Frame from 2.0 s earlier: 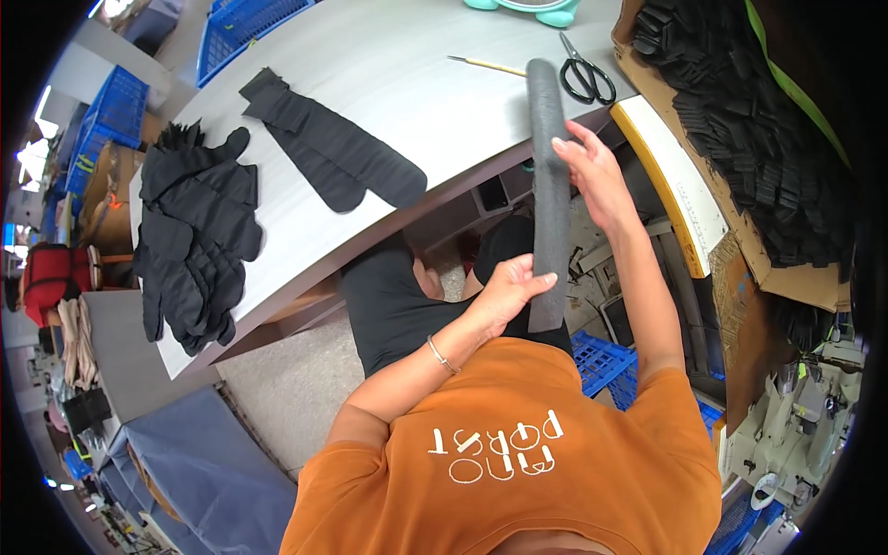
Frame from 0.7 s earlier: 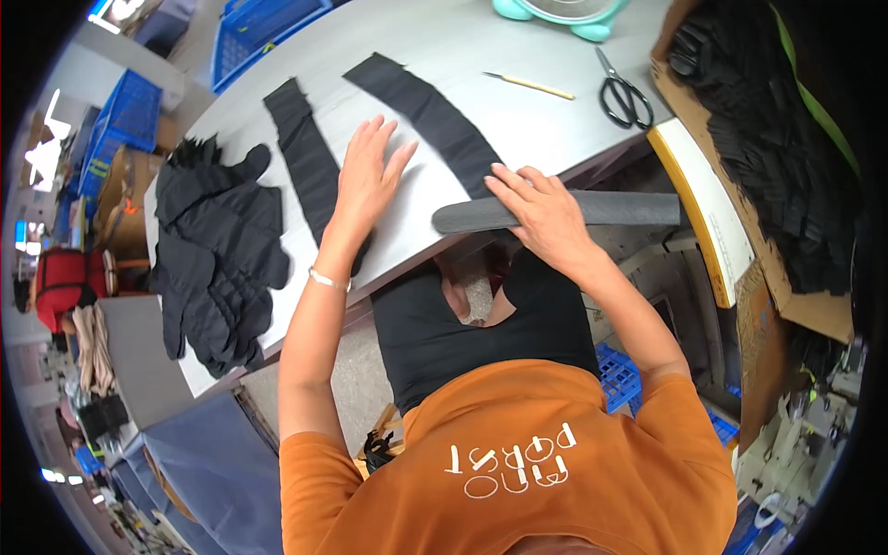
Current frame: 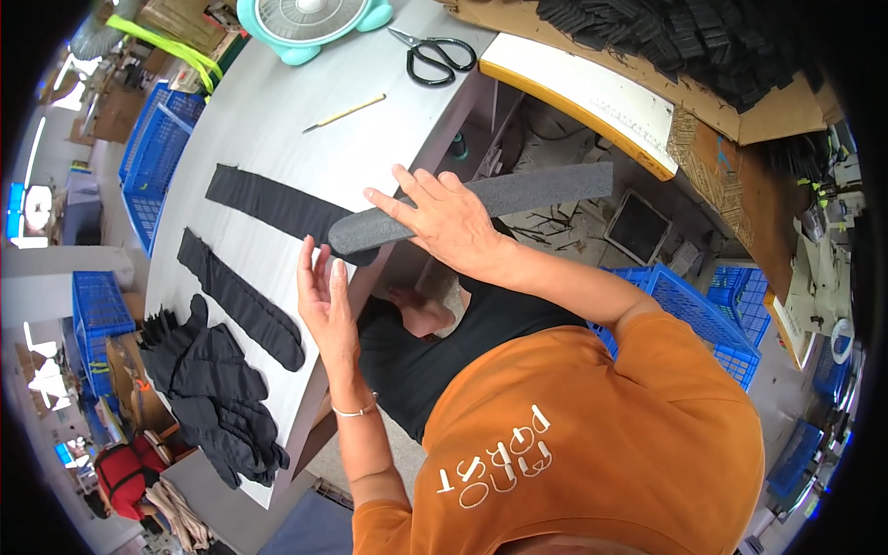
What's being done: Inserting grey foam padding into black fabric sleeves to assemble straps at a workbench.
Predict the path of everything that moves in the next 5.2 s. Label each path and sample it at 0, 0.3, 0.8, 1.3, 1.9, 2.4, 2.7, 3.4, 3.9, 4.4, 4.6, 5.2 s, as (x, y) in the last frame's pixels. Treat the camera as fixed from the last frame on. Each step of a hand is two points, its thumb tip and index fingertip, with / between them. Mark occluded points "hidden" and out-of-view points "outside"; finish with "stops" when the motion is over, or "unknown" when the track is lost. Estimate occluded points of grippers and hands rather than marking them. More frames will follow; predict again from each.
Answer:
grey foam padding strip: (483, 198) (500, 211) (496, 230) (465, 261) (458, 246) (424, 251) (417, 258) (395, 276) (400, 280) (410, 292) (414, 295) (422, 298)
black fabric sleeve: (284, 207) (284, 207) (284, 207) (284, 207) (285, 211) (286, 218) (286, 221) (291, 234) (292, 242) (293, 248) (294, 248) (303, 248)
left hand: (337, 265)/(310, 239) (356, 283)/(338, 257) (373, 290)/(357, 275) (375, 272)/(365, 254) (343, 260)/(343, 248) (349, 274)/(343, 257) (346, 278)/(343, 263) (348, 283)/(347, 270) (366, 283)/(373, 276) (374, 288)/(382, 290) (379, 289)/(386, 289) (383, 294)/(384, 294)
right hand: (417, 227)/(372, 187) (436, 243)/(389, 209) (435, 253)/(389, 236) (451, 264)/(430, 250) (388, 248)/(374, 213) (369, 265)/(356, 236) (364, 275)/(355, 243) (362, 279)/(364, 265) (378, 285)/(375, 252) (384, 295)/(391, 280) (388, 296)/(392, 286) (397, 295)/(406, 285)

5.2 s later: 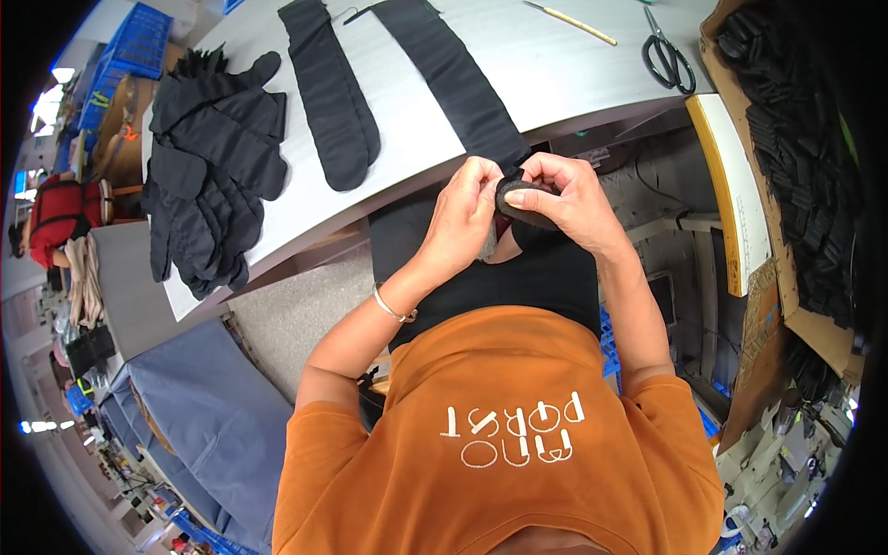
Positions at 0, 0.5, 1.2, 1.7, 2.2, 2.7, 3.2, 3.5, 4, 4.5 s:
grey foam padding strip: (536, 218) (540, 228) (538, 224) (543, 228) (565, 231) (567, 236) (548, 237) stops
black fabric sleeve: (458, 83) (461, 93) (466, 91) (466, 88) (466, 95) (465, 100) (459, 107) stops
left hand: (495, 185)/(494, 185) (513, 202)/(515, 206) (521, 179)/(516, 175) (536, 181)/(531, 178) (542, 197)/(536, 198) (527, 186)/(534, 195) (542, 190)/(555, 193) (542, 185)/(564, 193) (539, 179)/(560, 188) (540, 175)/(555, 177)
right hand: (516, 197)/(529, 195) (521, 207)/(535, 204) (535, 188)/(547, 178) (546, 183)/(557, 175) (549, 180)/(553, 172) (553, 186)/(563, 176) (542, 196)/(558, 186) (543, 194)/(549, 181) (544, 194)/(555, 187) (544, 196)/(568, 185)

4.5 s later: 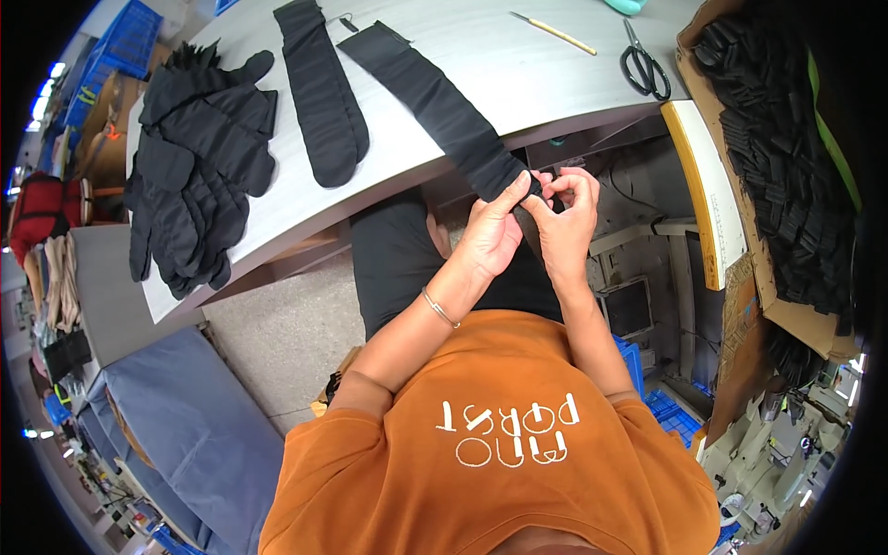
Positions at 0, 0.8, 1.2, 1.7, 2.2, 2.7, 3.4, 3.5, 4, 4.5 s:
grey foam padding strip: (531, 233) (526, 217) (533, 193) (526, 206) (513, 148) (509, 138) (551, 178) (554, 177) (554, 180) (526, 121)
black fabric sleeve: (441, 107) (443, 90) (449, 83) (447, 82) (435, 53) (444, 50) (464, 37) (467, 36) (464, 35) (456, 38)
left hand: (522, 175)/(536, 178) (507, 138)/(536, 150) (506, 129)/(526, 139) (518, 150)/(528, 159) (478, 83)/(501, 99) (476, 141)/(464, 124) (203, 457)/(210, 471) (209, 452)/(218, 468) (251, 424)/(267, 450) (308, 427)/(365, 448)
right hand: (525, 197)/(548, 185) (517, 168)/(537, 145) (524, 220)/(523, 170) (530, 224)/(522, 193) (522, 184)/(500, 129) (508, 155)/(501, 121) (513, 145)/(510, 110) (513, 142)/(512, 109) (513, 140)/(512, 109) (535, 157)/(521, 116)

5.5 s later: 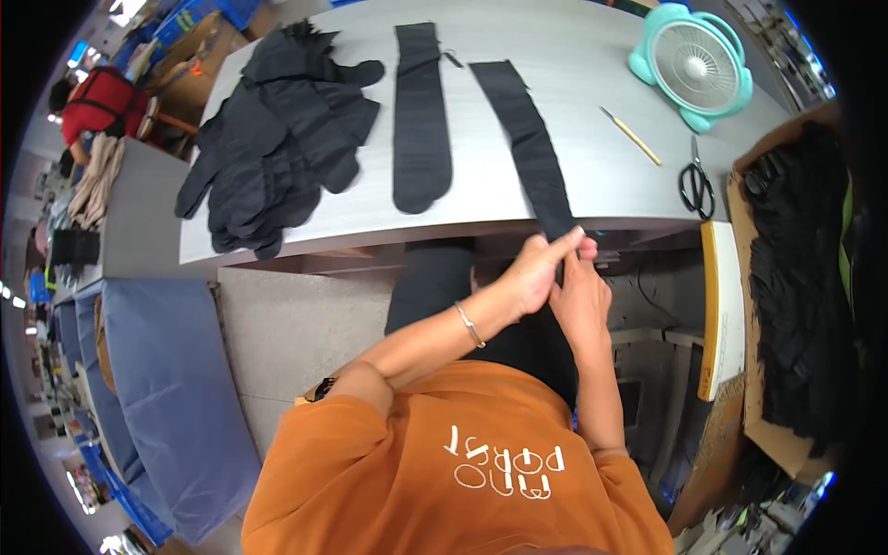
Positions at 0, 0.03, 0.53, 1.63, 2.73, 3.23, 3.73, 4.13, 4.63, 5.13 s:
grey foam padding strip: (561, 273) (560, 271) (560, 272) (578, 283) (570, 269) (566, 265) (584, 348) (567, 329) (557, 285) (563, 312)
black fabric sleeve: (533, 146) (534, 148) (541, 161) (546, 177) (538, 173) (541, 173) (548, 192) (529, 174) (528, 178) (525, 184)
left hand: (581, 229)/(589, 244) (579, 225)/(587, 239) (575, 221)/(584, 238) (575, 216)/(584, 237) (572, 235)/(577, 250) (571, 239)/(575, 256) (567, 242)/(571, 255) (546, 209)/(553, 218) (547, 204)/(556, 218) (551, 224)/(559, 240)
right hand: (558, 277)/(568, 248) (558, 277)/(567, 244) (561, 269)/(566, 242) (564, 301)/(570, 269) (554, 292)/(562, 259) (553, 279)/(559, 257) (552, 280)/(555, 256) (546, 283)/(553, 257) (546, 299)/(549, 261) (545, 271)/(546, 261)

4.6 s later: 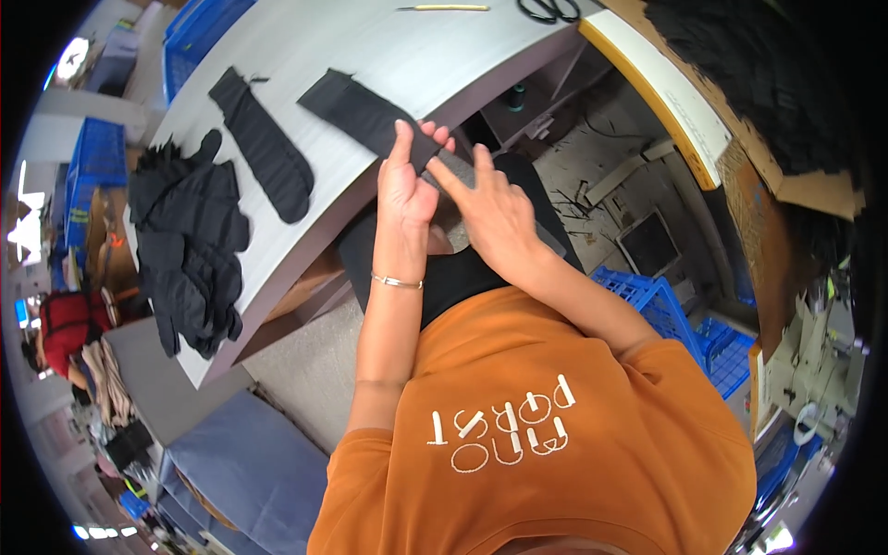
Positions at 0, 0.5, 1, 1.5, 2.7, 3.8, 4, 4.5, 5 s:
grey foam padding strip: (469, 180) (498, 199) (448, 170) (457, 176) (464, 161) (447, 173) (450, 173) (460, 182) (465, 200)
black fabric sleeve: (368, 117) (370, 122) (352, 121) (372, 126) (375, 109) (390, 96) (394, 99) (401, 102) (412, 111)
left hand: (402, 122)/(424, 127) (416, 135)/(439, 141) (387, 130)/(415, 134) (409, 129)/(433, 135) (413, 115)/(439, 123) (417, 110)/(439, 115) (422, 114)/(443, 120) (424, 122)/(449, 123) (383, 153)/(452, 136)
right hand: (472, 200)/(442, 166) (452, 176)/(446, 168) (442, 183)/(426, 163) (462, 188)/(442, 164) (477, 192)/(445, 154) (350, 47)/(362, 58) (354, 52)/(364, 60) (360, 49)/(373, 58) (362, 43)/(374, 57)

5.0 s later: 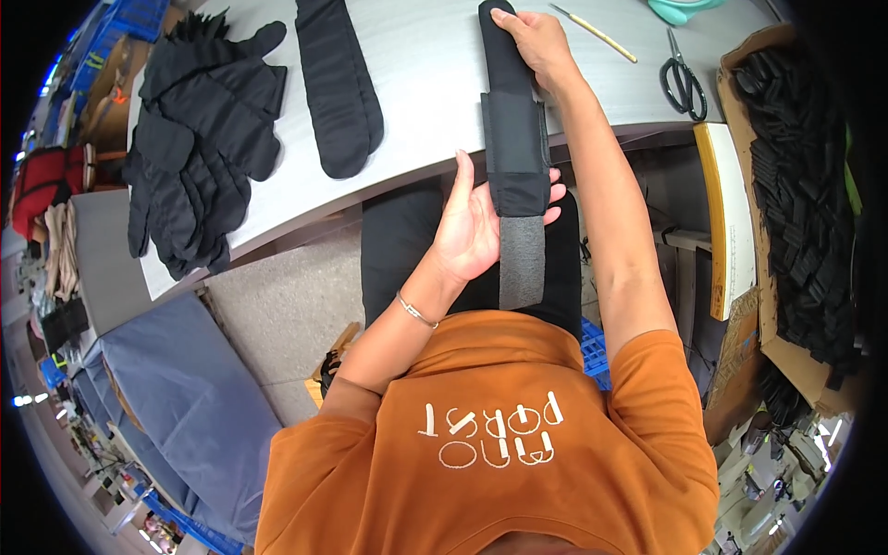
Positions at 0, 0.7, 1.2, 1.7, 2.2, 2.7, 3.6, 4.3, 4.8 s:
grey foam padding strip: (522, 233) (526, 272) (528, 255) (517, 257) hidden hidden hidden hidden hidden
black fabric sleeve: (513, 118) (510, 128) (505, 115) (502, 117) (506, 142) (487, 144) (466, 154) (493, 134) (501, 143)
left hand: (472, 152)/(546, 170) (537, 194)/(551, 202) (510, 142)/(554, 167) (517, 175)/(548, 197) (540, 216)/(549, 225) (507, 226)/(519, 229) (430, 293)/(408, 292) (509, 267)/(515, 247) (538, 279)/(542, 297)
right hand: (493, 15)/(494, 34) (480, 14)/(497, 26) (475, 11)/(490, 21) outside/(487, 8) outside/(485, 6) outside/(485, 4) outside/(494, 0) outside (449, 35)/(466, 1)

